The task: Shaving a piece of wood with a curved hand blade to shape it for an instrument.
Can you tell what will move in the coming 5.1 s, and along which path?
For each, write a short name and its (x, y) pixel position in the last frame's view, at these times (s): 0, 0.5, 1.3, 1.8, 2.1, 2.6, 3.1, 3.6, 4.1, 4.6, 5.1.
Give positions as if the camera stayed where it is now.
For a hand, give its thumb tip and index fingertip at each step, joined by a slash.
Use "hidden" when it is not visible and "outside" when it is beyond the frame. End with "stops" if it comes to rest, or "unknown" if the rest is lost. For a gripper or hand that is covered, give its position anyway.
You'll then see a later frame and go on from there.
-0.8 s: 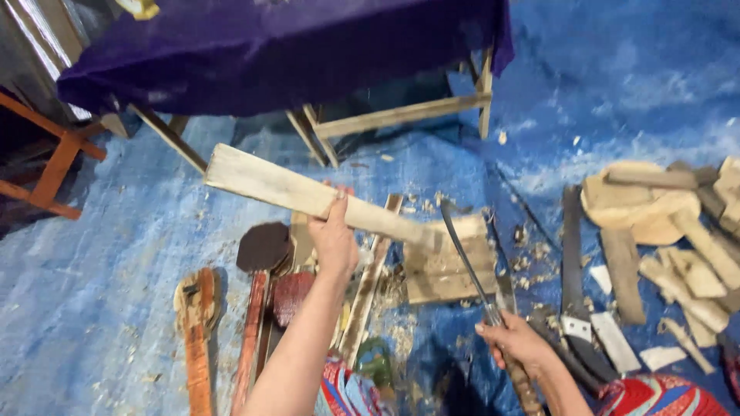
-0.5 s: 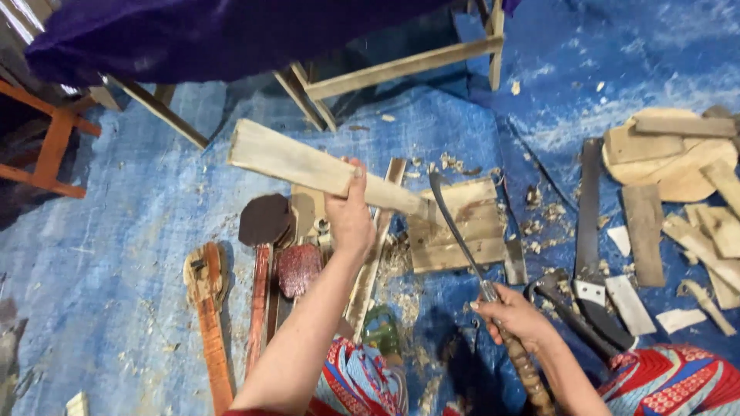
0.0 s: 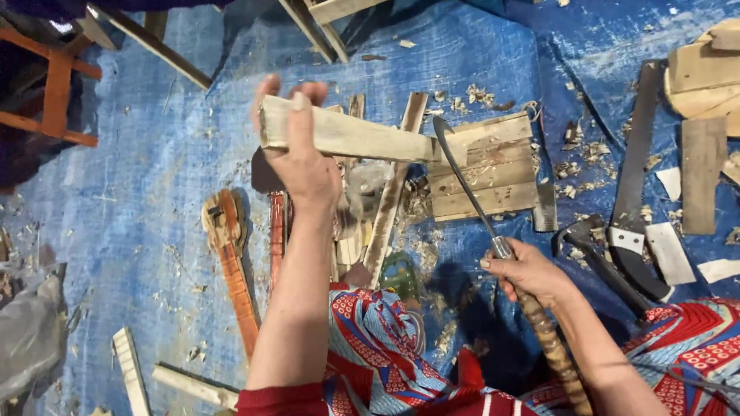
pale tapered wooden plank: (350, 136) (346, 148) (339, 148) (328, 124) (316, 134) (416, 157) (358, 113) (400, 199) (399, 216) stops
curved hand blade with wooden handle: (495, 237) (457, 245) (477, 232) (519, 226) (500, 207) (513, 218) (526, 228) stops
left hand: (307, 98)/(276, 77) (278, 112)/(254, 109) (284, 105)/(260, 104) (316, 89)/(295, 70) (305, 92)/(312, 80) (462, 140)/(445, 112) (368, 193)/(349, 180) (412, 240)/(402, 234) (381, 260)/(375, 264) (385, 253)/(381, 252) (389, 248)/(384, 252)
right hand: (484, 266)/(490, 261) (453, 279)/(455, 272) (469, 263)/(474, 257) (511, 250)/(530, 245) (477, 243)/(503, 189) (454, 242)/(475, 209) (517, 258)/(530, 243) (522, 268)/(527, 249) (519, 268)/(521, 251) stops

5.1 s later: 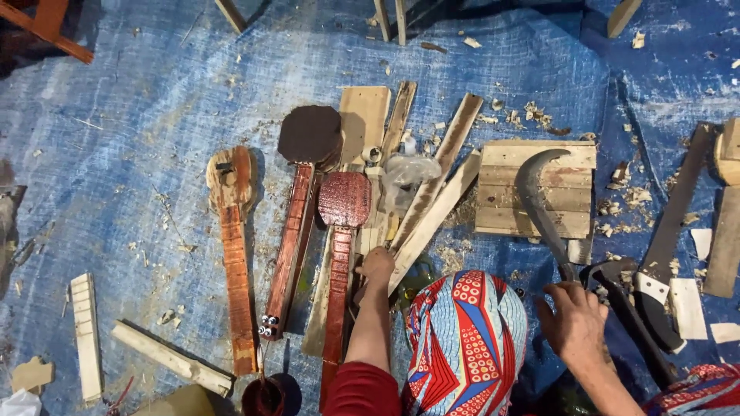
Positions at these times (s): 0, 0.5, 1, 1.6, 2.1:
narrow wood strip with dark streak: (437, 173) (437, 173) (435, 183) (437, 188) (408, 195)
left hand: (391, 250)/(385, 254) (376, 260)/(372, 262) (382, 261)/(373, 258) (382, 273)/(376, 272) (335, 250)/(329, 238)
right hand: (540, 303)/(547, 287) (535, 305)/(541, 290) (538, 310)/(542, 295) (536, 311)/(540, 294) (527, 294)/(531, 281)

